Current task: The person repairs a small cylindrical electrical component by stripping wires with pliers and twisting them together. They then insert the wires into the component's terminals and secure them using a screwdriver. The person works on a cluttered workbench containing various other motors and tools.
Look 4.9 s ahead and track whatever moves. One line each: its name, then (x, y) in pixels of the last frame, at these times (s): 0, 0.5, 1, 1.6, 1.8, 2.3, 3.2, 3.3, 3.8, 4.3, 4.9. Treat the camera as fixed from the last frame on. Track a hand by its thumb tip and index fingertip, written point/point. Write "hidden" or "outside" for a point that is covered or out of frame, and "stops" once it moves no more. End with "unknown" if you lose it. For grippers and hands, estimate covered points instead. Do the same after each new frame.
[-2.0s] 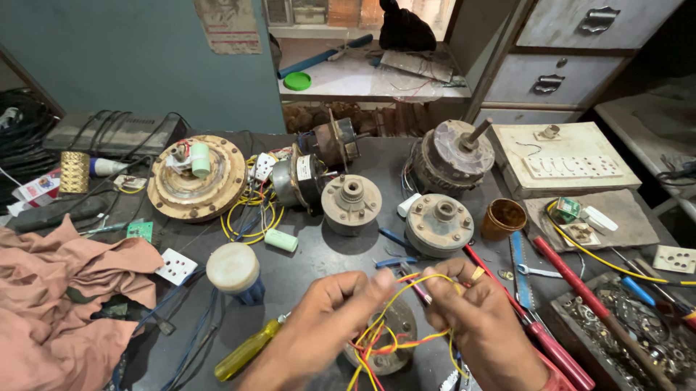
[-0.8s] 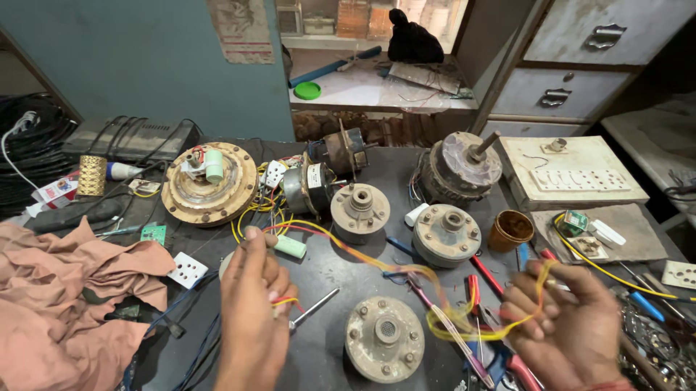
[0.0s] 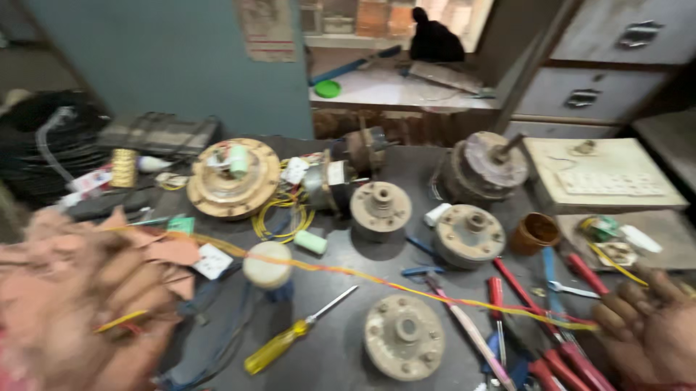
red and yellow twisted wire: (353, 275) (388, 281) (402, 319) (386, 360) (390, 358) (396, 363) (417, 364) (418, 364) (418, 365) (406, 354) (394, 348)
left hand: (87, 230)/(108, 239) (318, 237)/(331, 257) (382, 281)/(366, 254) (398, 313)/(401, 319) (394, 298)/(399, 300) (407, 289)/(409, 296) (418, 294)/(419, 292) (419, 296)/(421, 297) (420, 301)/(422, 302) (401, 287)/(400, 289) (381, 276)/(379, 275)
right hand: (631, 268)/(632, 261) (423, 351)/(429, 330) (424, 333)/(416, 318) (434, 315)/(424, 312) (450, 299)/(432, 290) (420, 318)/(413, 308) (446, 296)/(446, 302) (448, 294)/(443, 314) (443, 299)/(438, 301) (521, 266)/(521, 292) (573, 299)/(585, 297)

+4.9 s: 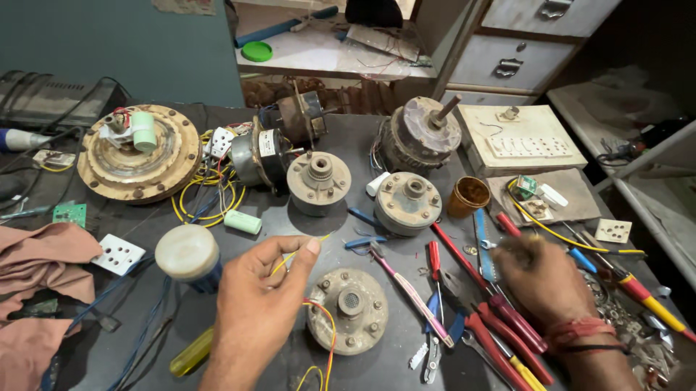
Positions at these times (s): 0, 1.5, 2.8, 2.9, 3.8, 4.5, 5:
red and yellow twisted wire: (331, 324) (330, 332) (335, 337) (338, 334) (362, 339) (369, 341) (368, 340)
blue-handled wire stripper: (444, 320) (442, 287) (393, 272) (397, 273) (369, 266) stops
pink and white toothbrush: (413, 295) (397, 262) (446, 314) stops
left hand: (313, 250)/(312, 249) (321, 251)/(316, 256) (315, 251)/(307, 256) (322, 252)/(312, 258) (348, 258)/(354, 264) (349, 259)/(358, 267) (350, 254)/(357, 267)
right hand: (497, 251)/(507, 249) (447, 275)/(461, 266) (370, 266)/(369, 243) (373, 265)/(365, 251) (363, 273)/(371, 237) (366, 275)/(375, 253) (364, 274)/(376, 264)

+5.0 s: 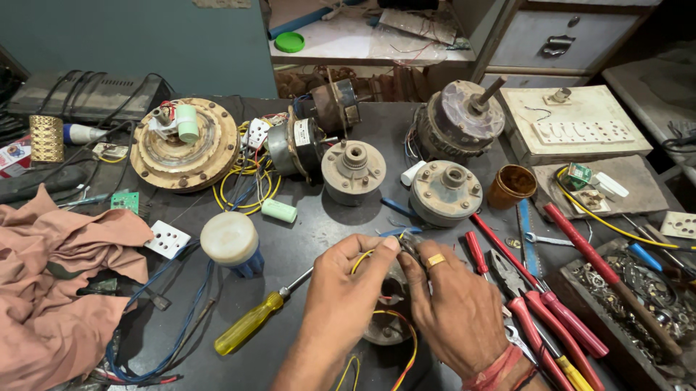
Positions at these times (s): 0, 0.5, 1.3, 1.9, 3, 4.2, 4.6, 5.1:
red and yellow twisted wire: (411, 328) (408, 352) (408, 259) (394, 312) (396, 319) (390, 325) (400, 333) (376, 316)
blue-handled wire stripper: (414, 252) (446, 268) (452, 261) (428, 253) (439, 287) stops
left hand: (392, 241)/(398, 255) (417, 252)/(417, 242) (419, 252)/(421, 237) (375, 234)/(375, 241) (395, 254)/(389, 256) (394, 264)/(391, 257) (404, 266)/(402, 263) (377, 252)/(373, 248)
right hand: (405, 262)/(417, 253) (423, 244)/(417, 256) (438, 241)/(430, 239) (425, 267)/(433, 242) (448, 247)/(433, 240) (428, 256)/(417, 244) (439, 254)/(430, 241) (454, 233)/(451, 218)

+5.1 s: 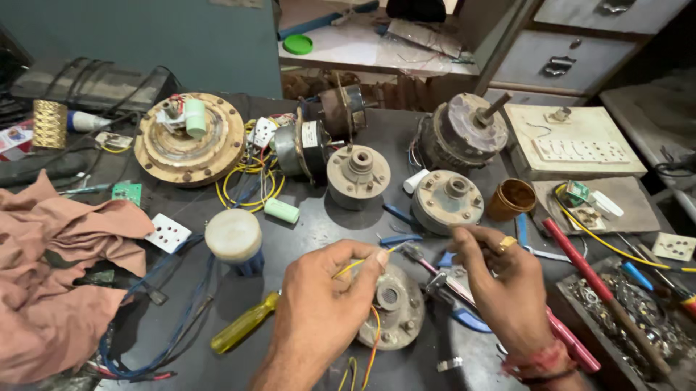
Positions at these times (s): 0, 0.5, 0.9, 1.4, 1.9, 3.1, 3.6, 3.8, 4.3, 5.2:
red and yellow twisted wire: (377, 324) (367, 336) (361, 344) (317, 352) (313, 352) (316, 349) stops
grey round horn driver unit: (388, 307) (388, 307) (388, 307) (347, 324) (326, 329) (363, 323) (371, 320) (374, 320) (380, 318) (383, 291)
left hand: (381, 261)/(377, 257) (386, 273)/(381, 277) (384, 277)/(378, 273) (318, 285)/(314, 282) (294, 270)/(302, 248) (304, 267)/(311, 247) (302, 268)/(313, 245) (301, 269)/(316, 245) (298, 262)/(317, 253) (324, 256)/(324, 247)
right hand: (454, 246)/(451, 231) (422, 278)/(416, 270) (423, 267)/(418, 285) (383, 285)/(380, 278) (364, 296)/(369, 283) (362, 304)/(372, 248) (365, 306)/(372, 248) (364, 307)/(371, 247) (368, 376)/(374, 258) (352, 316)/(395, 250)

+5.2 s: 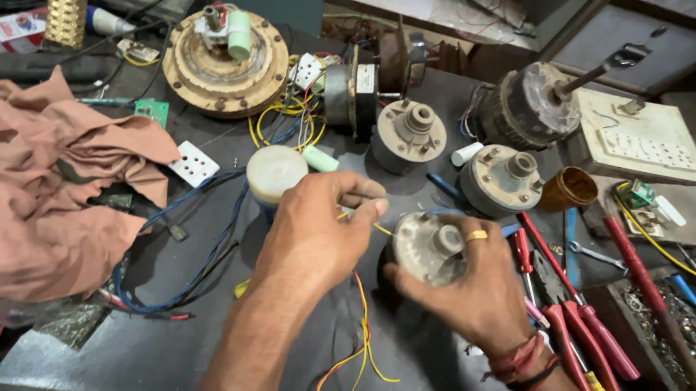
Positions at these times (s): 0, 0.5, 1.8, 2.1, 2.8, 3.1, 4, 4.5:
red and yellow twisted wire: (363, 304) (388, 290) (371, 303) (367, 303) (377, 305) (376, 313) stops
grey round horn driver unit: (428, 254) (430, 262) (430, 262) (437, 256) (438, 267) (435, 271) stops
left hand: (382, 204)/(379, 195) (408, 204)/(405, 215) (392, 211)/(379, 210) (386, 214)/(373, 210) (391, 229)/(367, 233) (401, 232)/(373, 232) (402, 245)/(374, 245) (400, 245)/(377, 242)
right hand: (390, 275)/(444, 214) (436, 252)/(431, 220) (401, 292)/(458, 188) (418, 274)/(452, 207) (451, 308)/(447, 196) (438, 306)/(450, 196) (434, 318)/(443, 195) (432, 322)/(445, 194)

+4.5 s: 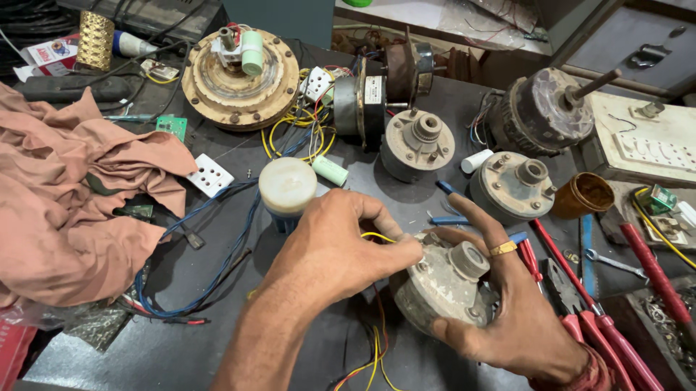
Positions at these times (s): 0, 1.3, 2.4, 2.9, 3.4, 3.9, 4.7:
grey round horn driver unit: (444, 283) (429, 291) (429, 290) (429, 290) (424, 293) stops
left hand: (410, 253)/(387, 250) (399, 248)/(393, 246) (399, 245)/(393, 246) (396, 241)/(392, 243) (394, 243)/(388, 245) (401, 256)/(398, 243) (400, 257)/(396, 248)
right hand: (443, 330)/(455, 201) (440, 256)/(434, 258) (415, 248)/(413, 247) (442, 240)/(429, 235) (408, 273)/(419, 249) (412, 274)/(416, 256) (412, 273)/(423, 254)

